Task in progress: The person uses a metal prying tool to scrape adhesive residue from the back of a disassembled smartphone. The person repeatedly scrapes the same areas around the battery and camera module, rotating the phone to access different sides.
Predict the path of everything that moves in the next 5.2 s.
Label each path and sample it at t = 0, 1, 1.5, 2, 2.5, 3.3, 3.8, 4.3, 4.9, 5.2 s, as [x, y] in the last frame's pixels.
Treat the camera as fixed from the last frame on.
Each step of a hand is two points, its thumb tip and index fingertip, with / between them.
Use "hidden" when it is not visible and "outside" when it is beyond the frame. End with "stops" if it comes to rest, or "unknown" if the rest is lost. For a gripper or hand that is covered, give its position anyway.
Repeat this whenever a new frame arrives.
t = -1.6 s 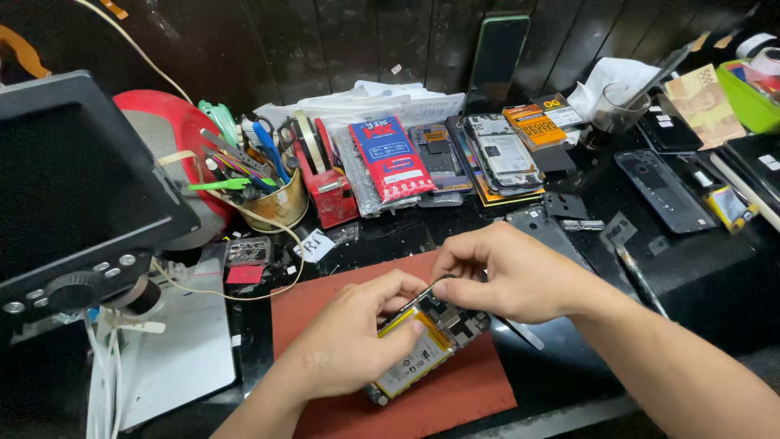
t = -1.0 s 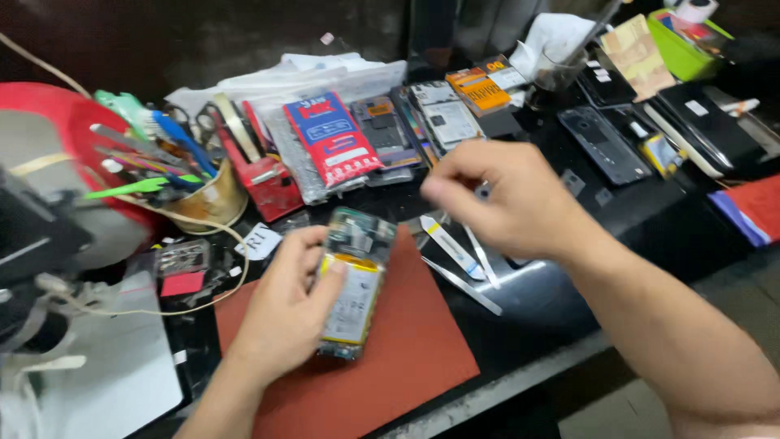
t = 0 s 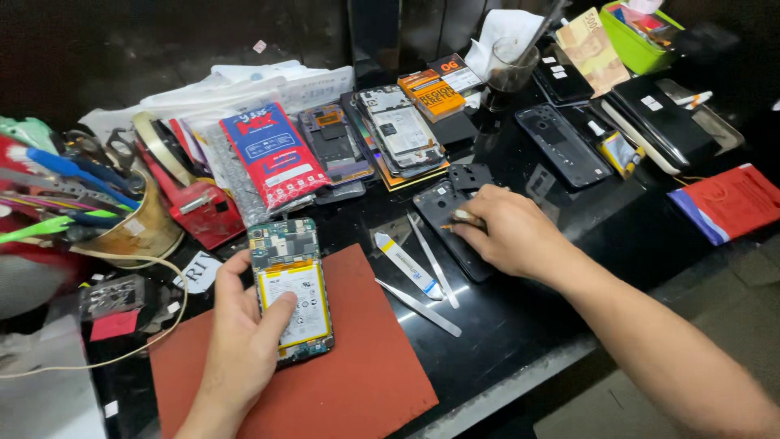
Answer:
opened smartphone with yellow-edged battery: [291, 293] [297, 294] [298, 294] [302, 302] [313, 309] [312, 317] [306, 310] [306, 310] [223, 293] [235, 296]
slim metal screwdriver tool: [470, 219] [499, 166] [490, 164] [487, 148] [345, 219] [347, 239] [363, 238] [369, 233] [313, 283] [348, 353]
black motherboard cover plate: [470, 177] [473, 175] [472, 182] [450, 187] [309, 263] [305, 270] [296, 265] [299, 265] [187, 245] [206, 247]
left hand: [290, 293]/[261, 255] [295, 297]/[271, 259] [294, 295]/[272, 256] [296, 292]/[285, 254] [308, 304]/[296, 253] [278, 286]/[298, 280] [269, 284]/[287, 267] [275, 287]/[284, 278] [175, 255]/[181, 261] [196, 260]/[197, 261]
right hand: [456, 229]/[467, 231] [473, 195]/[465, 159] [473, 196]/[473, 169] [457, 172]/[454, 164] [312, 249]/[307, 236] [308, 256]/[304, 244] [312, 254]/[312, 250] [318, 255]/[315, 246] [301, 298]/[300, 271] [314, 105]/[344, 68]

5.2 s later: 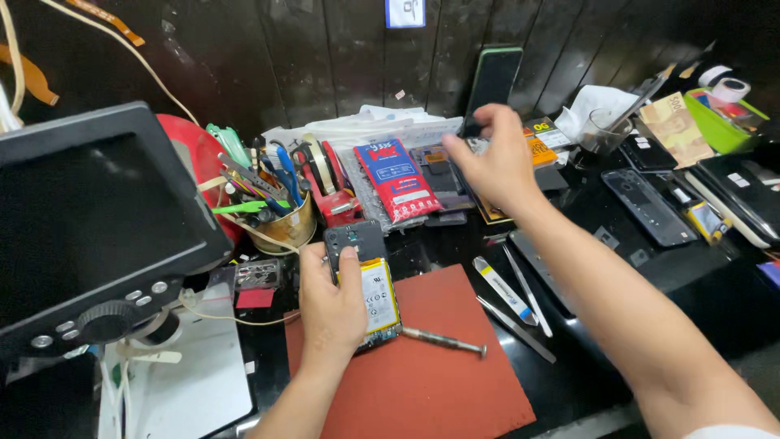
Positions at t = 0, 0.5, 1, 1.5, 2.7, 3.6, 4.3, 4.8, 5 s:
opened smartphone with yellow-edged battery: [369, 287] [373, 287] [373, 288] [373, 288] [374, 287] [421, 315] [426, 317] [352, 275] [369, 288]
slim metal screwdriver tool: [444, 341] [444, 341] [444, 341] [444, 341] [444, 341] [444, 341] [444, 341] [418, 347] [454, 309]
black motherboard cover plate: [355, 241] [362, 247] [361, 247] [361, 248] [361, 247] [415, 269] [421, 273] [335, 232] [355, 246]
left hand: [346, 250]/[343, 252] [351, 255]/[348, 260] [350, 254]/[349, 258] [351, 256]/[350, 260] [353, 252]/[349, 253] [405, 277]/[405, 275] [416, 282]/[410, 275] [333, 243]/[321, 236] [350, 253]/[340, 248]
right hand: [448, 142]/[477, 116] [464, 85]/[519, 89] [465, 92]/[509, 94] [466, 96]/[512, 93] [449, 109]/[519, 92] [438, 277]/[427, 281] [444, 261]/[435, 283] [432, 360]/[426, 343] [464, 317]/[459, 304]

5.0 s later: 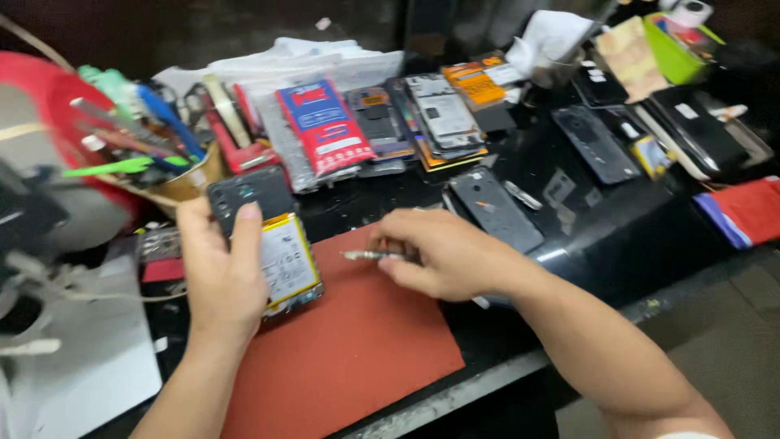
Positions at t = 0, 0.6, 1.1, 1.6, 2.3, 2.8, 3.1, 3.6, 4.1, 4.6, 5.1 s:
opened smartphone with yellow-edged battery: [274, 244] [307, 256] [312, 255] [312, 255] [315, 256] [319, 257] [333, 266] [353, 286] stops
slim metal screwdriver tool: [384, 256] [536, 167] [544, 175] [536, 185] [567, 232] [565, 227] [508, 236] [431, 250] [419, 260] stops
black motherboard cover plate: [251, 198] [288, 213] [292, 211] [296, 213] [298, 213] [302, 215] [321, 221] [335, 229] stops
left hand: [245, 206]/[232, 201] [284, 229]/[266, 217] [287, 227]/[271, 211] [286, 230]/[277, 217] [293, 235]/[269, 218] [297, 234]/[276, 216] [315, 237]/[278, 197] [335, 255]/[362, 248] [352, 254]/[360, 256] [344, 253]/[359, 255] [342, 254]/[360, 253]
right hand: [381, 265]/[376, 252] [549, 172]/[544, 156] [526, 181]/[527, 176] [516, 190]/[516, 179] [560, 235]/[551, 218] [557, 228]/[548, 216] [520, 242]/[506, 226] [426, 259]/[413, 243] [406, 273]/[391, 258] stops

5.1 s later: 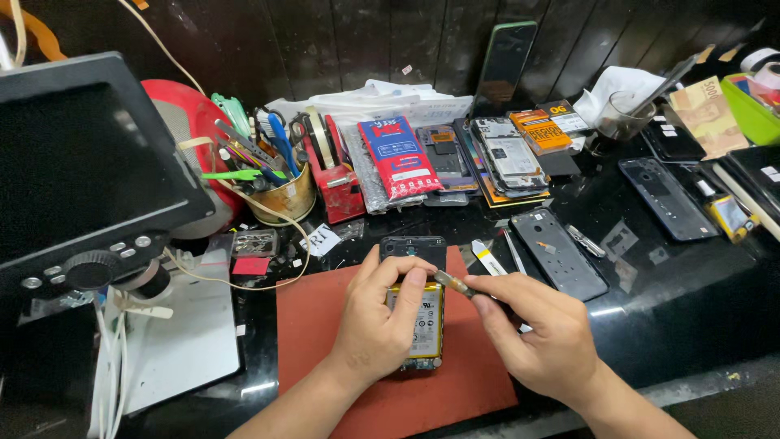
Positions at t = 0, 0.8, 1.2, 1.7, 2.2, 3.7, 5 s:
opened smartphone with yellow-edged battery: [423, 307] [409, 274] [408, 268] [410, 266] [408, 265] [393, 283] [433, 291]
slim metal screwdriver tool: [475, 296] [467, 277] [463, 274] [462, 279] [454, 270] [609, 214] [463, 253]
black motherboard cover plate: [413, 251] [409, 253] [412, 253] [413, 253] [411, 251] [392, 242] [418, 248]
left hand: [421, 273]/[434, 275] [415, 282]/[437, 268] [412, 289]/[441, 263] [409, 288]/[439, 262] [410, 287]/[438, 263] [394, 267]/[373, 226] [419, 271]/[405, 243]
right hand: [481, 299]/[468, 284] [476, 286]/[464, 275] [473, 284]/[455, 253] [466, 289]/[447, 250] [465, 278]/[456, 249] [584, 217]/[586, 214] [446, 250]/[447, 263]

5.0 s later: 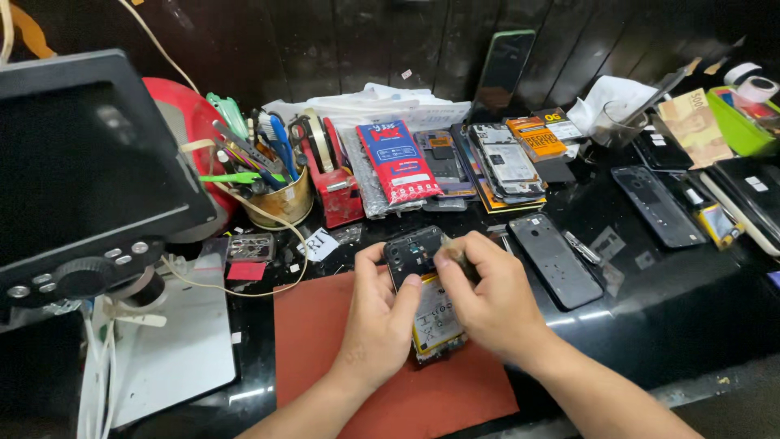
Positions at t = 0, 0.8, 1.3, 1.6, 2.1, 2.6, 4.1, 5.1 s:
opened smartphone with yellow-edged battery: [429, 299] [423, 293] [425, 300] [426, 312] [426, 317] [431, 317] [404, 296] [365, 255]
slim metal screwdriver tool: [461, 261] [446, 268] [460, 273] [472, 268] [472, 273] [475, 268] [446, 229] [587, 226]
black motherboard cover plate: [414, 255] [415, 256] [417, 262] [421, 267] [424, 274] [429, 278] [402, 255] [354, 220]
small fingerprint sensor with flex cable: hidden [418, 262] [420, 266] [420, 269] [423, 273] [432, 278] [407, 250] [358, 222]
left hand: [415, 278]/[401, 250] [419, 279]/[401, 256] [416, 277]/[401, 258] [418, 280]/[403, 258] [419, 285]/[407, 262] [428, 293]/[413, 265] [406, 269]/[390, 240] [371, 266]/[339, 225]
right hand: [443, 257]/[444, 270] [432, 268]/[438, 273] [433, 270]/[451, 282] [432, 275]/[452, 247] [434, 280]/[450, 271] [445, 274]/[446, 263] [418, 245]/[416, 235] [580, 232]/[569, 220]

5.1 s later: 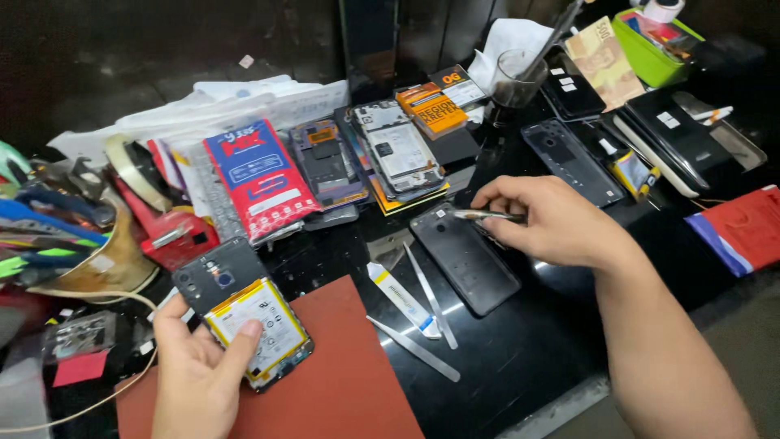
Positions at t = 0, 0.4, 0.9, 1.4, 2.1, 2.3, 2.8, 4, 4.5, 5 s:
opened smartphone with yellow-edged battery: [244, 313] [226, 309] [226, 303] [234, 306] [274, 305] [272, 305] [288, 303] [278, 300] stops
slim metal screwdriver tool: [494, 216] [511, 220] [500, 219] [504, 199] [328, 389] [330, 384] [343, 393] [373, 323] [369, 326] [368, 330]
black motherboard cover plate: [219, 276] [197, 271] [198, 258] [206, 260] [250, 254] [247, 255] [264, 253] [247, 248] stops
narrow speaker module strip: [490, 234] [490, 234] [485, 230] [491, 206] [293, 377] [293, 374] [304, 376] [315, 371] stops
small fingerprint sensor with flex cable: [222, 278] [200, 272] [200, 261] [210, 262] [254, 257] [252, 257] [270, 257] [250, 251] stops
left hand: [251, 328]/[203, 285] [245, 329]/[199, 299] [224, 321]/[197, 280] [226, 320]/[223, 296] [242, 330]/[264, 280] [247, 334]/[265, 279] [280, 353]/[276, 278] [300, 387]/[256, 290] [296, 389]/[255, 290] [295, 381]/[253, 286]
right hand: [487, 225]/[475, 211] [507, 231]/[493, 213] [496, 243]/[496, 223] [505, 223]/[502, 206] [344, 365]/[306, 373] [343, 363]/[309, 367] [344, 382]/[318, 370] [351, 345]/[381, 361] [350, 350]/[375, 367] [346, 353]/[375, 367]

